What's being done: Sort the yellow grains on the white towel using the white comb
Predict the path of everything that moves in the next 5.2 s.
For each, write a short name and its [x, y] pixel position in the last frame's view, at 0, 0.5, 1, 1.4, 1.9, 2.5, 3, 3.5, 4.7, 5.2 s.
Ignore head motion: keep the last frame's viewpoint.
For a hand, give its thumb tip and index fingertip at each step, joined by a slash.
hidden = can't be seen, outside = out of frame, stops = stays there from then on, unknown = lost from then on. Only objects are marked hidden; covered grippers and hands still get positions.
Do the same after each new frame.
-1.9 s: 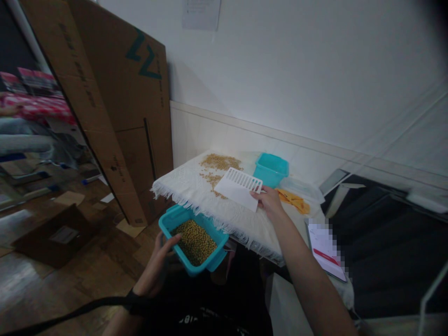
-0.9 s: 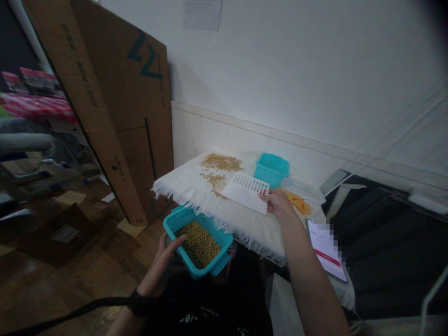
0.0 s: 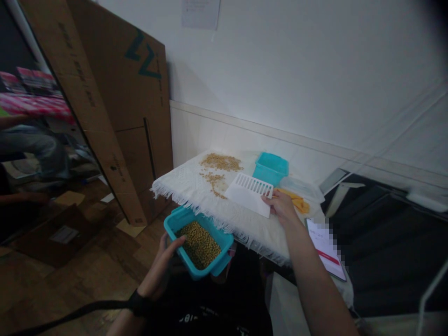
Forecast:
white slotted plastic comb: [249, 194] [249, 195] [249, 196] [250, 197] [248, 197] [244, 195] [239, 199] [246, 189] [245, 194] [243, 195]
right hand: [261, 199]/[263, 193] [261, 200]/[264, 194] [260, 200]/[263, 194] [262, 201]/[264, 195] [260, 200]/[262, 195] [256, 199]/[258, 195] [252, 203]/[252, 197] [256, 195]/[260, 190] [255, 198]/[259, 194] [254, 198]/[257, 195]

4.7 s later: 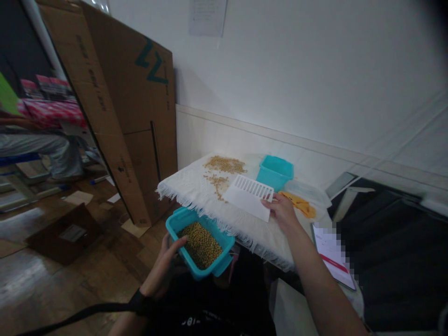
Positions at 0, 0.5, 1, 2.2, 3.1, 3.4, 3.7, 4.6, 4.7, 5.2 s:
white slotted plastic comb: [249, 197] [247, 198] [242, 200] [246, 197] [245, 197] [243, 198] [240, 197] [239, 194] [245, 192] [243, 193]
right hand: [260, 201]/[263, 197] [258, 201]/[262, 198] [255, 205]/[256, 200] [256, 202]/[260, 197] [255, 201]/[258, 196] stops

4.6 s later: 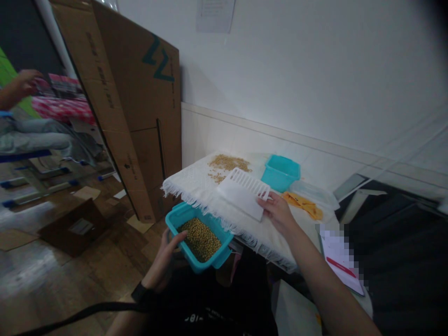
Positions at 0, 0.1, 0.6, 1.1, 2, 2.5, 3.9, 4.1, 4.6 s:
white slotted plastic comb: [244, 193] [250, 191] [248, 192] [244, 195] [236, 203] [248, 190] [245, 186] [244, 187] [239, 188]
right hand: [257, 200]/[258, 195] [259, 197]/[262, 193] [257, 197]/[261, 195] [256, 199]/[259, 196] [249, 209]/[249, 202] [257, 196]/[262, 193] [252, 192]/[257, 190] [251, 192]/[256, 190] [248, 193]/[253, 191]

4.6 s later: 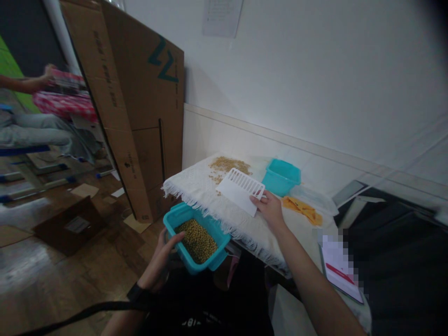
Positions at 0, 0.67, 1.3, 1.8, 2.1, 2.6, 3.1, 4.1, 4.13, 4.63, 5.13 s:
teal plastic tub of yellow grains: [197, 238] [193, 236] [193, 235] [192, 235] [190, 234] [188, 232] [191, 234] [194, 239] [194, 239] [189, 238] [189, 237]
white slotted plastic comb: [241, 191] [239, 190] [236, 187] [232, 188] [229, 190] [223, 192] [213, 208] [237, 177] [238, 175] [258, 178] [244, 176]
left hand: [186, 230]/[177, 223] [182, 229]/[173, 222] [182, 228]/[171, 222] [181, 228]/[168, 222] [179, 227]/[167, 222] [177, 226]/[165, 221] [180, 227]/[168, 222] [182, 228]/[171, 225] [182, 228]/[171, 225] [179, 227]/[167, 224] [178, 226]/[167, 223]
right hand: [250, 196]/[254, 194] [248, 196]/[251, 193] [244, 192]/[248, 191] [239, 193]/[244, 192] [238, 195]/[242, 194] [233, 200]/[235, 201] [228, 216]/[226, 216] [246, 181]/[250, 176] [247, 180]/[251, 175] [258, 184]/[265, 182] [250, 182]/[254, 179]

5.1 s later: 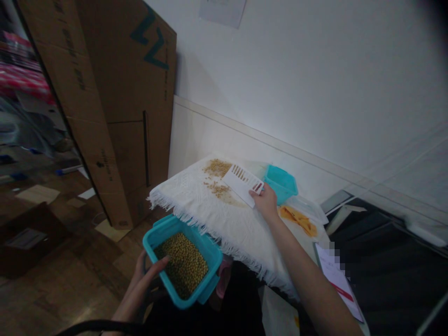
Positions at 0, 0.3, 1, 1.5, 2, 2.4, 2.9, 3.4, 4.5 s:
white slotted plastic comb: [243, 185] [235, 173] [217, 169] [219, 167] [216, 174] [218, 180] [228, 192] hidden [229, 190]
small cluster of yellow grains: [218, 189] [218, 189] [218, 189] [218, 189] [218, 189] [219, 187] [222, 196] hidden [214, 203]
right hand: [250, 192]/[253, 188] [244, 178]/[246, 175] [225, 174]/[227, 171] [226, 168]/[231, 167] [229, 174]/[222, 173] [236, 181]/[229, 182] [247, 191]/[236, 191] unknown

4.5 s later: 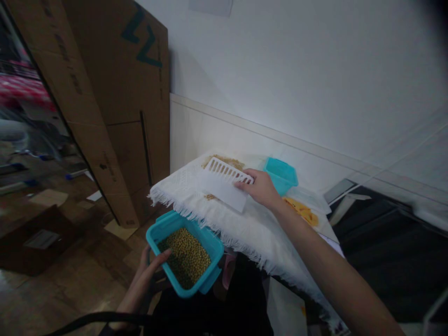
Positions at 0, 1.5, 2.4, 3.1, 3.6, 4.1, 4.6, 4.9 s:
teal plastic tub of yellow grains: [185, 254] [198, 259] [203, 263] [205, 263] stops
white slotted plastic comb: [226, 184] [260, 185] [251, 190] [250, 191] [247, 195] stops
small cluster of yellow grains: [211, 197] [227, 192] [227, 192] [227, 196] [227, 198] [228, 202] stops
left hand: [172, 246]/[160, 239] [186, 251]/[173, 242] [192, 255]/[180, 244] [193, 256]/[182, 244] stops
right hand: [235, 184]/[234, 178] [270, 188]/[272, 187] [260, 195]/[258, 192] [264, 193]/[265, 191] [261, 196]/[262, 194] stops

